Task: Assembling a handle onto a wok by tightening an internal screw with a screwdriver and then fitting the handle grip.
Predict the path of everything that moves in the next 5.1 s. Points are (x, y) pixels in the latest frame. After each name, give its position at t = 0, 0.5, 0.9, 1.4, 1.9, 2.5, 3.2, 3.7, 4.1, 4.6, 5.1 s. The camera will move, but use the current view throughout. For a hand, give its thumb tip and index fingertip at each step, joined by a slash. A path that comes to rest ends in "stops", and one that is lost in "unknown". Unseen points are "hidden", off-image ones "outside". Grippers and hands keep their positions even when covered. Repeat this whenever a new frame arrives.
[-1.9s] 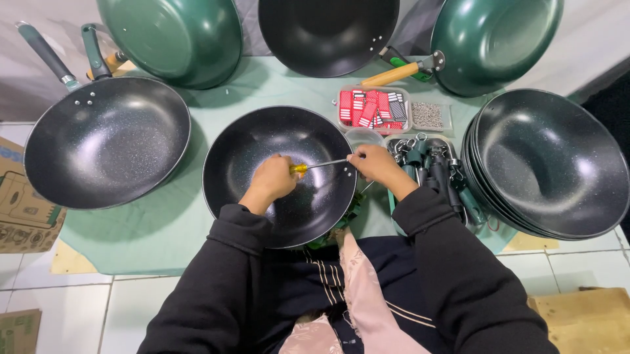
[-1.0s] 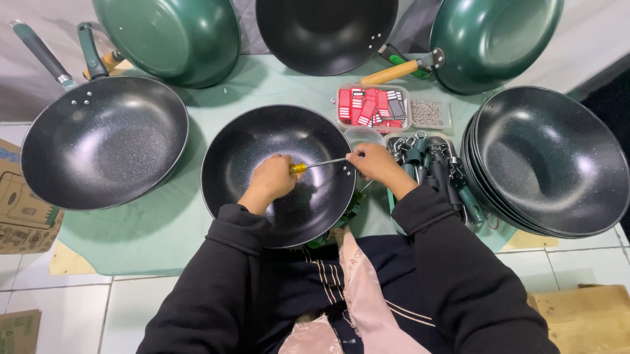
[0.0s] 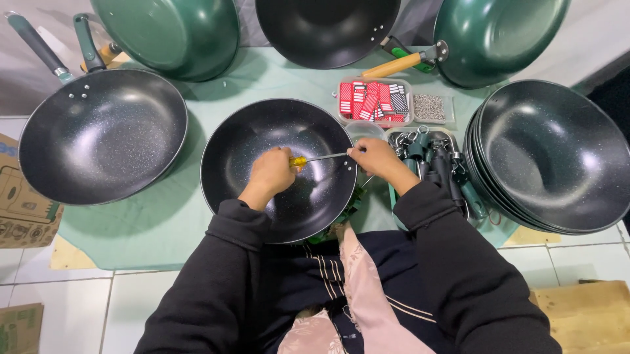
yellow-handled screwdriver: (307, 159) (307, 159) (308, 160) (306, 159) (306, 160) (306, 158) (306, 160) (306, 161) (306, 161) (300, 191) (282, 168)
left hand: (297, 172)/(289, 162) (295, 171)/(289, 161) (297, 172)/(289, 163) (297, 170)/(289, 161) (294, 170)/(289, 161) (296, 168)/(289, 159) (295, 171)/(289, 159) (297, 170)/(289, 163) (299, 171)/(290, 165) (305, 174)/(303, 174) (298, 171)/(284, 157)

